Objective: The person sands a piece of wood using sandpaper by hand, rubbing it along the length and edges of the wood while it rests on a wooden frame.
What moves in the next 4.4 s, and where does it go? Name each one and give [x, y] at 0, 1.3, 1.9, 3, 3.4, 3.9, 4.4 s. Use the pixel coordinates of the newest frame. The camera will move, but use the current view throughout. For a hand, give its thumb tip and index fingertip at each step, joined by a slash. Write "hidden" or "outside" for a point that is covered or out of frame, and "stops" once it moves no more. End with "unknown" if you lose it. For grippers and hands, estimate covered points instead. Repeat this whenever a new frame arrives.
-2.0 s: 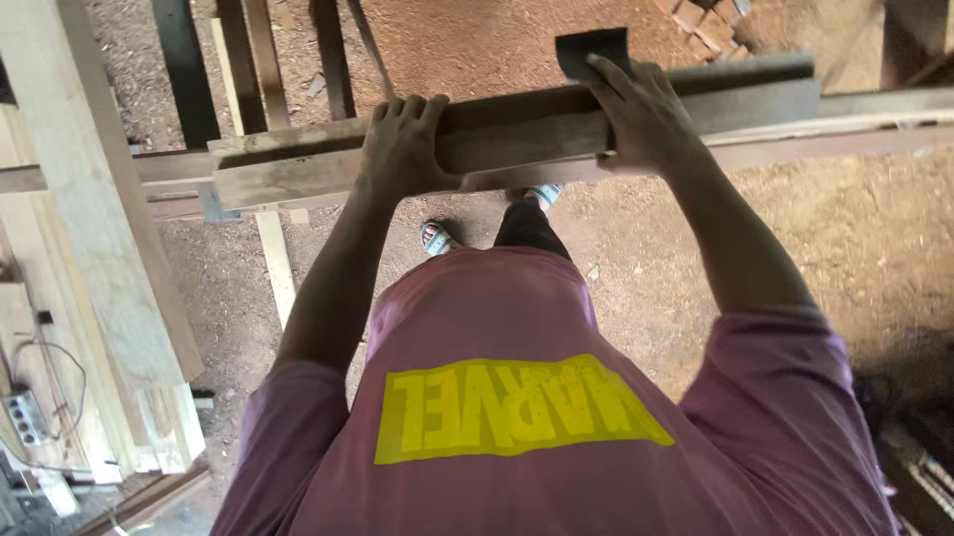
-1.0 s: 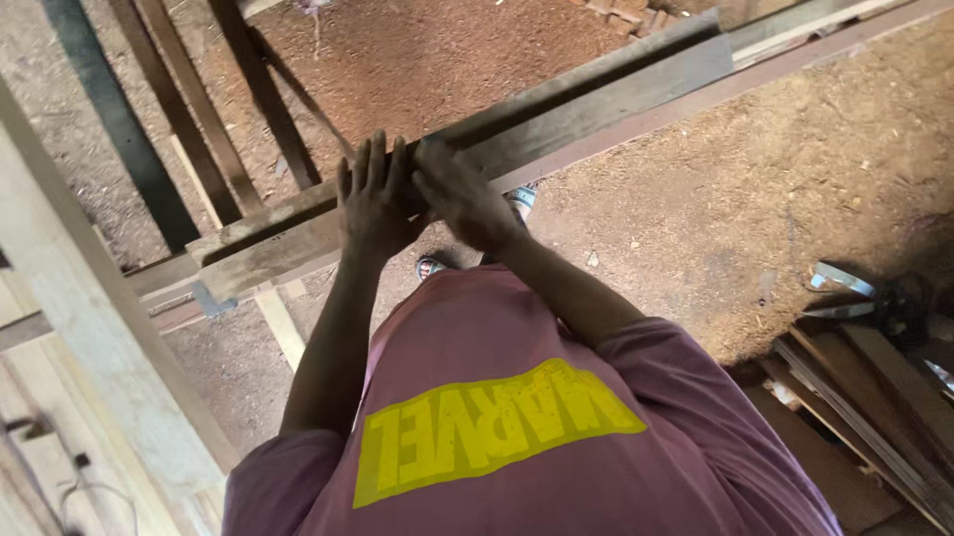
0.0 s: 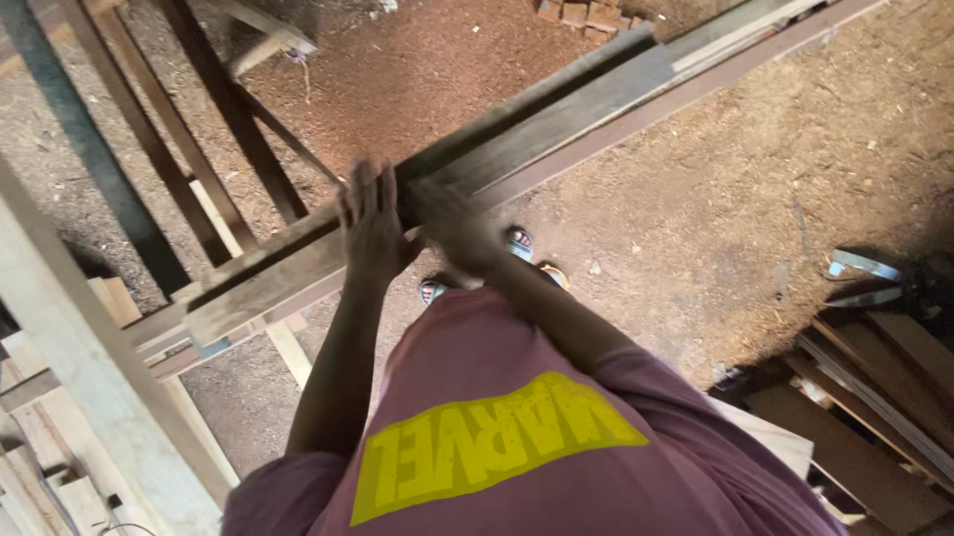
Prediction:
dark sandpaper sheet: [422, 198] [538, 144] [540, 142] [616, 98] [608, 93] [597, 104] [502, 145]
long grooved wooden piece: [435, 185] [415, 196] [422, 199] [427, 193] [424, 197] [420, 191] [413, 198]
left hand: [435, 226]/[379, 156] [451, 216]/[409, 149] [454, 222]/[411, 153] [452, 223]/[409, 155] [448, 225]/[408, 156] [447, 217]/[408, 156] [451, 225]/[402, 150]
right hand: [460, 210]/[453, 168] [552, 148]/[553, 121] [581, 139]/[598, 113] [588, 142]/[601, 109] [564, 153]/[568, 118] [551, 172]/[551, 140] [495, 177]/[489, 143]

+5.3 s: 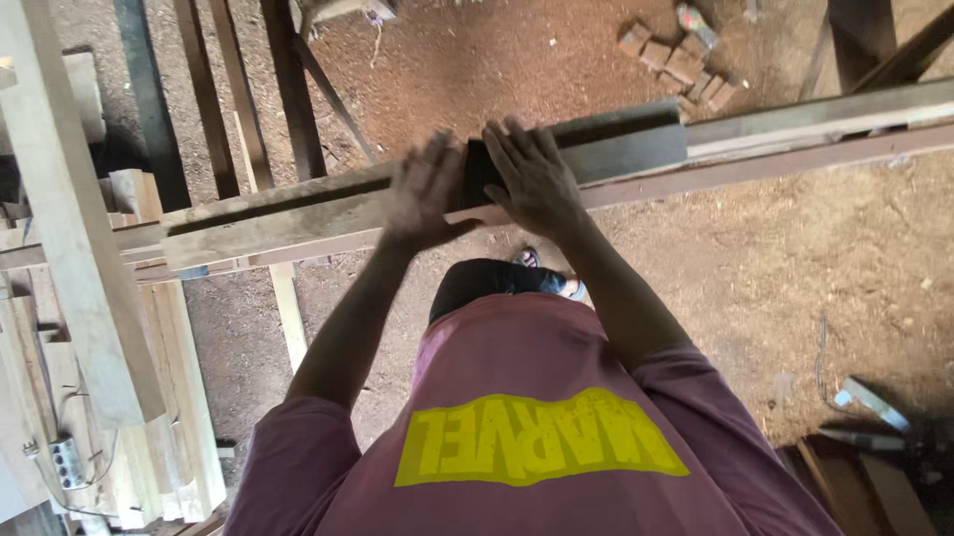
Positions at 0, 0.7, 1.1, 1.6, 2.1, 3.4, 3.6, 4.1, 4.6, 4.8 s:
dark sandpaper sheet: [484, 171] [518, 167] [482, 193] [454, 201] [399, 213] [350, 225] [290, 235] [315, 234] [358, 196] [232, 227]
long grooved wooden piece: [429, 189] [442, 187] [458, 189] [452, 198] [452, 202] [433, 208] [460, 213] [478, 211] [474, 189] [474, 193]
left hand: [481, 225]/[462, 145] [505, 206]/[521, 174] [468, 223]/[461, 188] [423, 228]/[421, 200] [358, 225]/[355, 200] [359, 253]/[356, 227] [309, 248]/[316, 227] [328, 233]/[340, 221] [379, 212]/[382, 197] [279, 232]/[283, 218]
right hand: [484, 191]/[485, 133] [546, 134]/[548, 110] [530, 143]/[541, 118] [531, 143]/[547, 126] [524, 146]/[535, 123] [411, 186]/[429, 162] [427, 190]/[449, 166] [434, 189]/[457, 163] [440, 167]/[457, 149] [443, 171]/[459, 153]

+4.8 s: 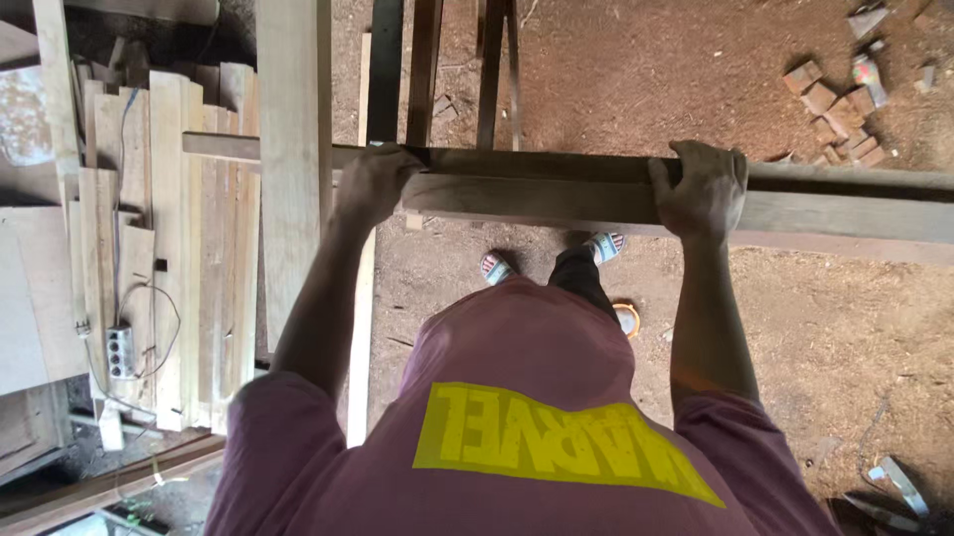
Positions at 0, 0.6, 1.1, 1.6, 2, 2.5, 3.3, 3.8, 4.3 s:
dark sandpaper sheet: [400, 158] [438, 139] [485, 151] [620, 154] [622, 159] [564, 155] [752, 163] [696, 150] [743, 161]
long grooved wooden piece: [678, 194] [676, 181] [680, 185] [698, 187] [691, 176] [698, 171] [663, 188] [656, 178] [665, 180]
left hand: [445, 176]/[450, 161] [464, 157]/[473, 147] [507, 165]/[515, 150] [601, 184]/[619, 159] [605, 170]/[619, 136] [565, 213]/[556, 132] [561, 221]/[580, 152] [628, 222]/[634, 133] [621, 216]/[637, 137]
right hand: [651, 161]/[674, 144] [656, 157]/[677, 148] [657, 151]/[678, 143] [675, 139]/[685, 133] [621, 184]/[650, 136] [595, 178]/[587, 163] [726, 160]/[727, 143] [784, 176]/[786, 161] [841, 181]/[844, 166]

